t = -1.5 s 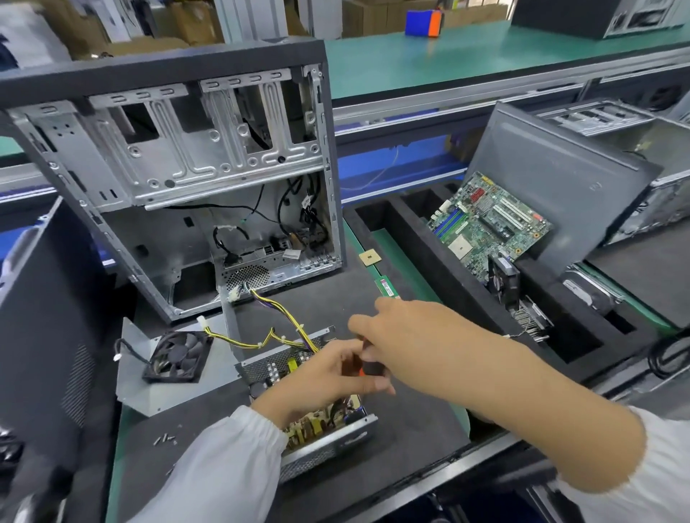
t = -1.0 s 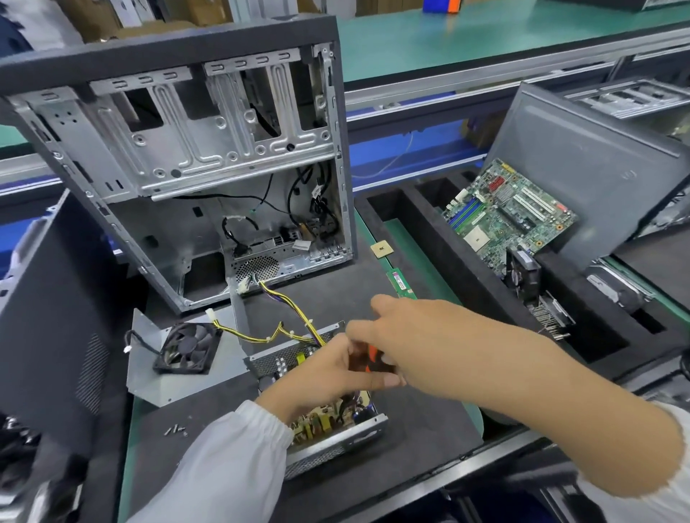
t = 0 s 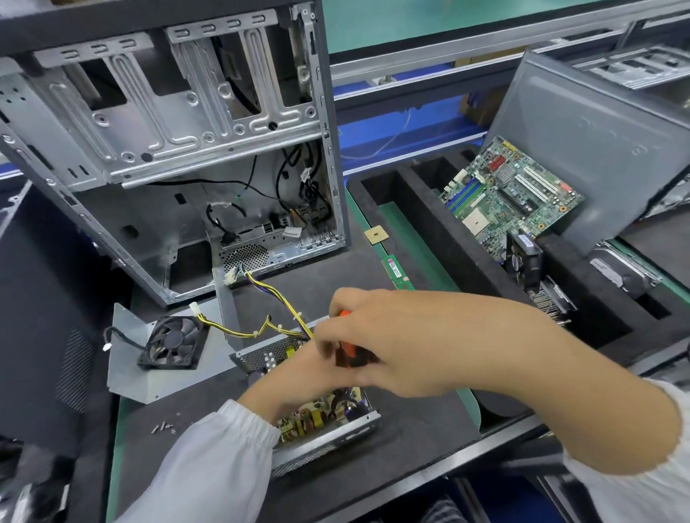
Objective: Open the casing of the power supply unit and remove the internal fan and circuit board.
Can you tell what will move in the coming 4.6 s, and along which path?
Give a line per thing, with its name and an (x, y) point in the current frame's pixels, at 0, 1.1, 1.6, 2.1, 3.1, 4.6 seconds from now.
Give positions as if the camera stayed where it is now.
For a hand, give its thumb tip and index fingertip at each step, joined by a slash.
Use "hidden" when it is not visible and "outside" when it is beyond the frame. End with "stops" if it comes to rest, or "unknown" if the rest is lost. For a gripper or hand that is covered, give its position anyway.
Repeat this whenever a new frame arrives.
orange and black screwdriver: (351, 354) (348, 348) (352, 359) (358, 351) (366, 294) (387, 328)
left hand: (373, 381)/(377, 351) (382, 376)/(394, 364) (380, 380)/(383, 352) (382, 375)/(369, 346) (353, 351)/(367, 334) (370, 366)/(371, 362)
right hand: (351, 374)/(327, 349) (333, 329)/(354, 314) (361, 344)/(336, 321) (369, 366)/(331, 336) (366, 269)/(353, 267) (377, 313)/(385, 296)

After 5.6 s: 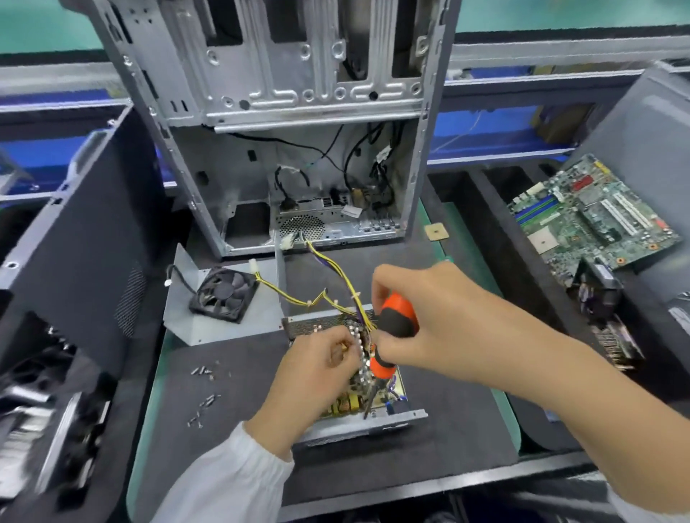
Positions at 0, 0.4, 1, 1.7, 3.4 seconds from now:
orange and black screwdriver: (389, 343) (390, 345) (390, 343) (387, 351) (380, 374)
left hand: (355, 349)/(361, 360) (361, 346)/(360, 348) (361, 348)/(359, 349) (360, 349)/(357, 352) (389, 396)/(364, 392)
right hand: (373, 336)/(383, 317) (373, 348)/(381, 327) (373, 351)/(380, 329) (367, 356)/(374, 333) (347, 421)/(340, 344)

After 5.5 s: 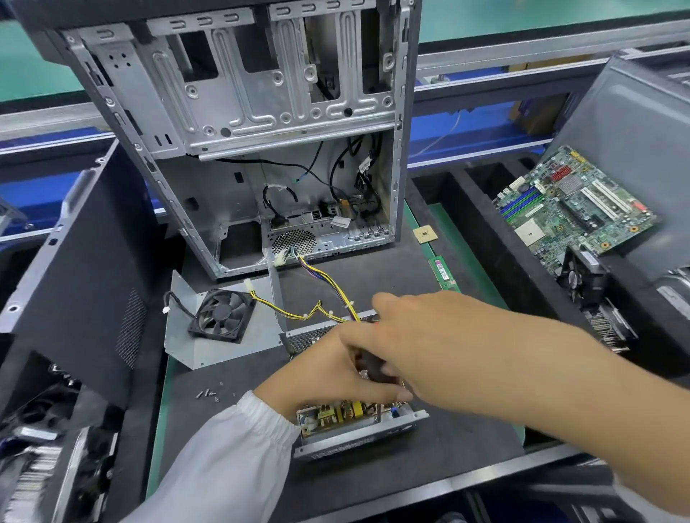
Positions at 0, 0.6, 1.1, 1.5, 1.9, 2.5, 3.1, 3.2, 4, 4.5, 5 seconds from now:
orange and black screwdriver: (375, 367) (376, 353) (374, 338) (376, 341) (382, 349) (386, 376) (381, 373) (384, 363) (381, 345) (406, 341) (416, 345)
left hand: (410, 394)/(400, 373) (409, 384)/(410, 364) (406, 374)/(385, 352) (411, 379)/(392, 363) (416, 386)/(391, 367) (415, 387)/(408, 373) (387, 398)/(388, 375) (404, 405)/(385, 378) (337, 397)/(341, 398) (355, 400)/(353, 416) (374, 390)/(365, 411)
right hand: (379, 351)/(355, 335) (354, 376)/(351, 321) (338, 355)/(372, 315) (344, 370)/(373, 323) (352, 382)/(370, 333) (367, 342)/(385, 335) (354, 405)/(341, 355) (340, 382)/(366, 336) (367, 329)/(395, 323) (384, 330)/(428, 325) (398, 329)/(435, 324)

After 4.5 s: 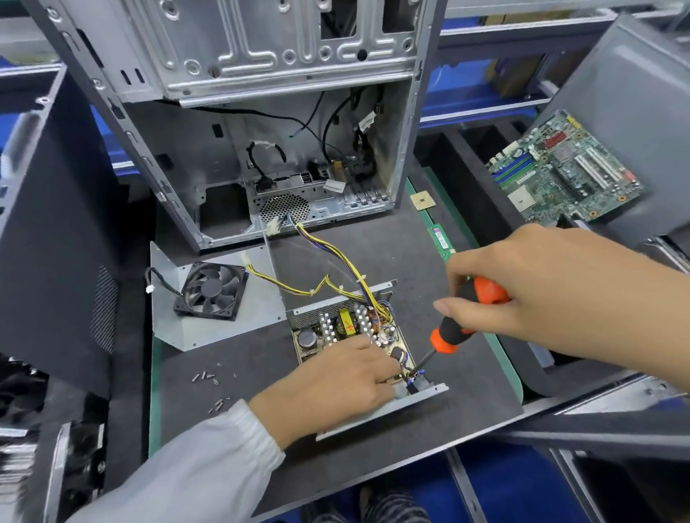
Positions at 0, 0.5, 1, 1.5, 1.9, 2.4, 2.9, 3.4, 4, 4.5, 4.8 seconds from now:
orange and black screwdriver: (457, 326) (460, 328) (460, 326) (460, 318) (441, 311) (448, 308) (431, 317) (355, 325) (265, 316) (270, 313) (271, 311)
left hand: (369, 376)/(369, 392) (388, 365)/(377, 385) (388, 369)/(374, 386) (355, 347)/(358, 360) (371, 376)/(371, 374) (315, 341)/(317, 355) (231, 386)/(245, 383) (333, 379)/(318, 327) (254, 342)/(269, 338) (259, 336)/(265, 339) (258, 332)/(264, 335)
right hand: (439, 316)/(473, 307) (447, 313)/(474, 303) (442, 307)/(472, 300) (452, 302)/(476, 299) (431, 295)/(463, 293) (439, 291)/(465, 292) (413, 267)/(452, 293) (371, 294)/(378, 312) (374, 369)/(383, 385) (376, 382)/(385, 388) (370, 387)/(380, 393)

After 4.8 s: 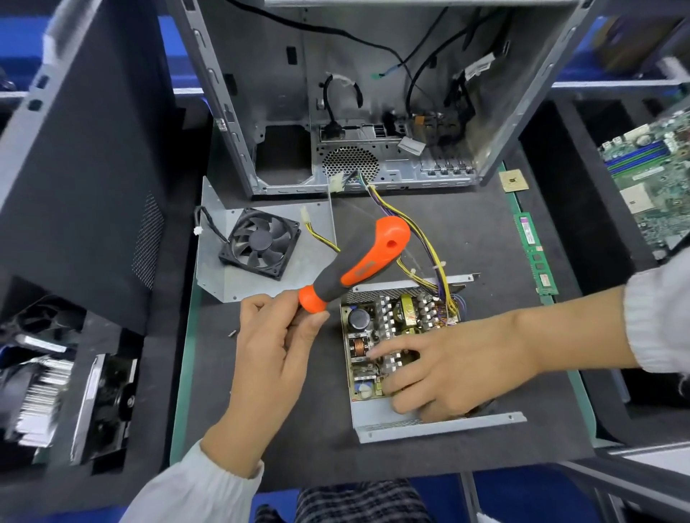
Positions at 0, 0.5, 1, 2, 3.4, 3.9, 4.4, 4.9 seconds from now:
orange and black screwdriver: (330, 284) (342, 283) (311, 273) (263, 289) (402, 287) (360, 307) (351, 268) (370, 271)
power supply metal base tray: (414, 362) (414, 362) (414, 362) (414, 362) (423, 369) (426, 372) (432, 380) (425, 385)
left hand: (315, 307)/(316, 308) (329, 303)/(330, 311) (300, 298)/(301, 305) (280, 319)/(272, 341) (402, 316)/(389, 335) (379, 325)/(356, 346) (362, 288)/(339, 301) (371, 289)/(372, 302)
right hand: (424, 391)/(432, 398) (424, 387)/(435, 399) (422, 385)/(437, 396) (344, 304)/(353, 307) (459, 314)/(482, 305) (445, 319)/(454, 302) (439, 320)/(472, 339) (431, 332)/(437, 346)

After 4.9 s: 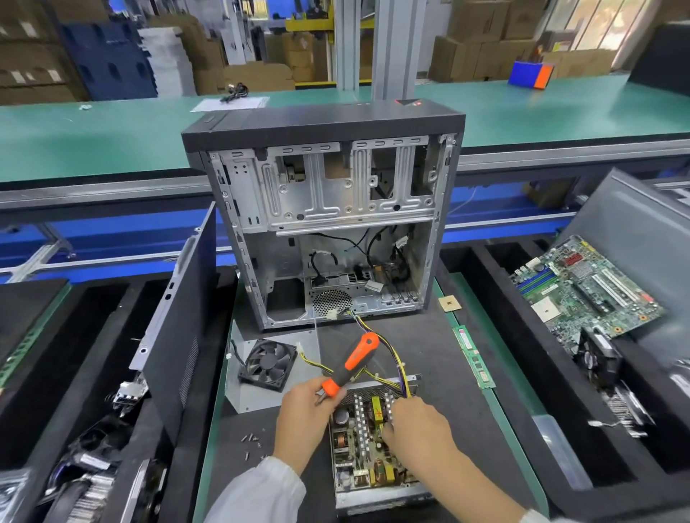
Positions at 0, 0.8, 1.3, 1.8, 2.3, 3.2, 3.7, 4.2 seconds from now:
orange and black screwdriver: (342, 375) (346, 380) (344, 380) (339, 376) (306, 353) (337, 367) (347, 352) (286, 293)
power supply circuit board with yellow wires: (377, 442) (394, 441) (418, 438) (437, 415) (380, 398) (351, 421) (348, 409) (315, 350)
left hand: (344, 389)/(344, 397) (346, 393)/(342, 403) (344, 391)/(340, 402) (342, 388)/(334, 403) (322, 367)/(317, 400) (339, 385)/(322, 400) (328, 367)/(318, 382) (279, 321)/(263, 340)
right hand: (390, 420)/(396, 431) (404, 413)/(422, 424) (427, 409)/(448, 419) (446, 379)/(474, 386) (393, 369)/(422, 383) (353, 388)/(376, 403) (358, 356)/(390, 389) (380, 374)/(388, 371)

